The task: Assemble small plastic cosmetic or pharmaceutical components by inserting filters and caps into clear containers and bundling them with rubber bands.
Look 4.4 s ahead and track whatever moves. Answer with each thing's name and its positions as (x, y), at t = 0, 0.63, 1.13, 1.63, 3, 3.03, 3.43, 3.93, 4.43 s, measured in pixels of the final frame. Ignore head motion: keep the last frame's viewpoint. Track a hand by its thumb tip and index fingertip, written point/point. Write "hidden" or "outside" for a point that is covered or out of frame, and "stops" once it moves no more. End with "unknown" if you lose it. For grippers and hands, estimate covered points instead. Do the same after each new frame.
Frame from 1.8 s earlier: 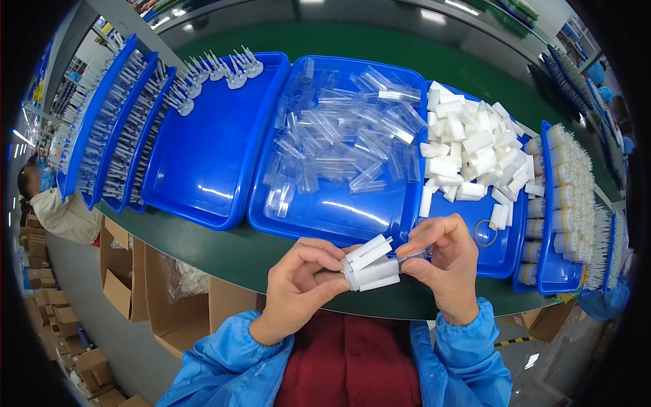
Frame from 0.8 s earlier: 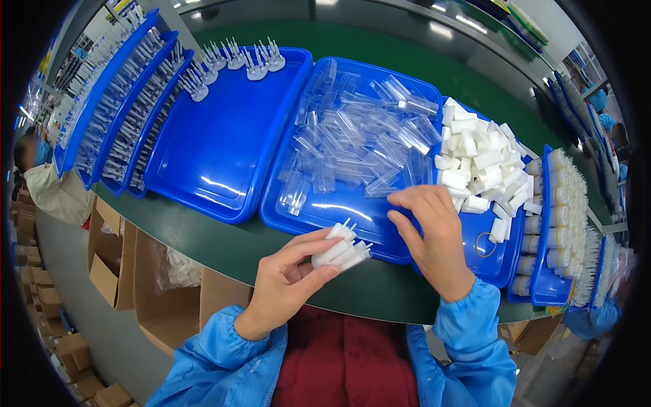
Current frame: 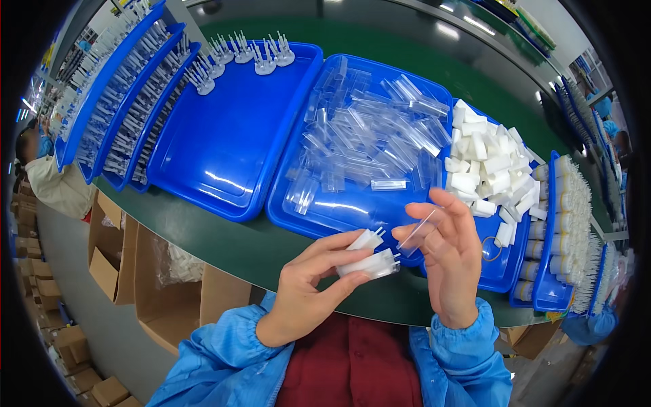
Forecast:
pronged holder with white sponge wedges: (366, 257) (373, 261) (374, 265) (376, 263) (364, 243) (362, 242) (358, 247) (367, 252) (368, 253)
clear plastic sleeve: (419, 232) (425, 255) (412, 267) (404, 268) hidden hidden hidden hidden hidden
clear plastic sleeve: (389, 184) (389, 184) (389, 184) (389, 184) (389, 184) (389, 184) (402, 210) (418, 246) (411, 255)
left hand: (363, 275)/(368, 250) (368, 279)/(374, 255) (371, 278)/(376, 261) (371, 278)/(377, 254) (354, 265)/(356, 234) (351, 263)/(354, 234) (347, 268)/(351, 245) (357, 269)/(362, 245) (358, 269)/(364, 249)
right hand: (431, 229)/(429, 199) (408, 249)/(441, 238) (394, 261)/(427, 248) (382, 265)/(411, 247) (393, 245)/(411, 201) (396, 225)/(407, 191) (392, 231)/(393, 213) (405, 251)/(428, 224) (396, 263)/(421, 239)

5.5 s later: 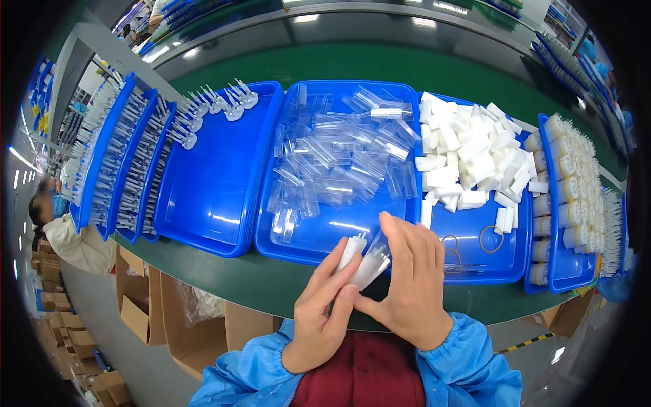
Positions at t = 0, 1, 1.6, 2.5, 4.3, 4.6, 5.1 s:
pronged holder with white sponge wedges: (361, 261) (321, 252) (343, 257) (364, 268) (321, 250) (304, 251) (357, 260)
clear plastic sleeve: hidden hidden (388, 220) (403, 262) hidden hidden hidden
left hand: (350, 284)/(354, 254) (321, 267)/(316, 241) (344, 278)/(343, 251) (367, 286)/(367, 261) (325, 268)/(318, 239) (309, 268)/(297, 243) (361, 284)/(363, 257)
right hand: (353, 288)/(384, 220) (357, 211)/(347, 181) (378, 228)/(388, 192) (384, 263)/(397, 248) (373, 252)/(374, 207) (352, 223)/(345, 203) (400, 239)/(406, 193)

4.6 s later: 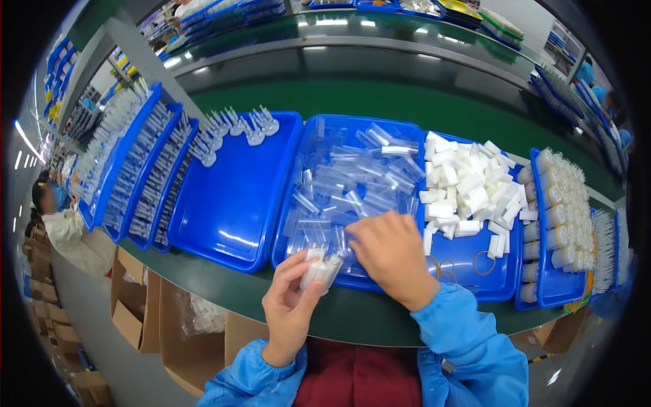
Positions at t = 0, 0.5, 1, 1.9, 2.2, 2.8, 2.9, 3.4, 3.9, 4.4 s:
pronged holder with white sponge wedges: (320, 270) (368, 279) (380, 287) (379, 281) (374, 265) (371, 300) (371, 305) (383, 288) (385, 284) (407, 306)
clear plastic sleeve: hidden (412, 256) (414, 276) (391, 278) hidden hidden hidden hidden hidden hidden
yellow rubber band: (483, 264) (483, 264) (483, 264) (483, 264) (483, 264) (483, 264) (483, 264) (458, 275) (422, 288) hidden
left hand: (323, 285)/(314, 262) (370, 300)/(373, 276) (376, 304)/(380, 279) (380, 295)/(382, 277) (371, 282)/(372, 256) (369, 291)/(373, 270) (371, 298)/(377, 282) (410, 310)/(404, 288) (420, 300)/(404, 283) (417, 322)/(418, 300)
right hand: (364, 247)/(359, 229) (408, 260)/(414, 222) (401, 271)/(421, 260) (379, 285)/(403, 268) (375, 294)/(401, 238) (372, 320)/(383, 271) (369, 324)/(379, 275) (470, 270)/(482, 247) (427, 288)/(433, 280) (391, 335)/(388, 279)

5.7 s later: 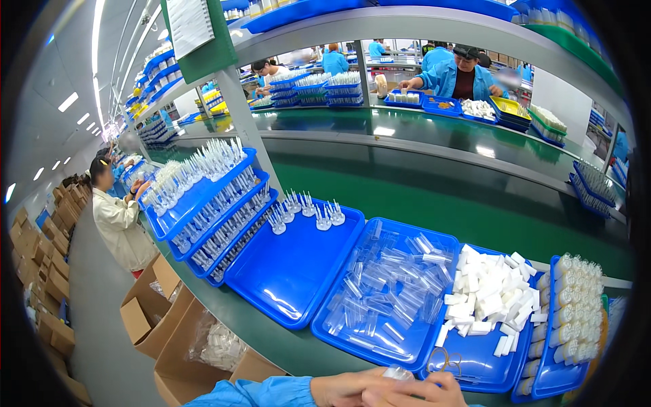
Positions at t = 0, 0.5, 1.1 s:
pronged holder with white sponge wedges: (398, 377) (400, 376) (409, 370)
left hand: (396, 385)/(404, 391) (408, 377)/(411, 324) (391, 390)/(398, 344)
right hand: outside/(375, 401) (386, 396)/(416, 344) (393, 385)/(410, 370)

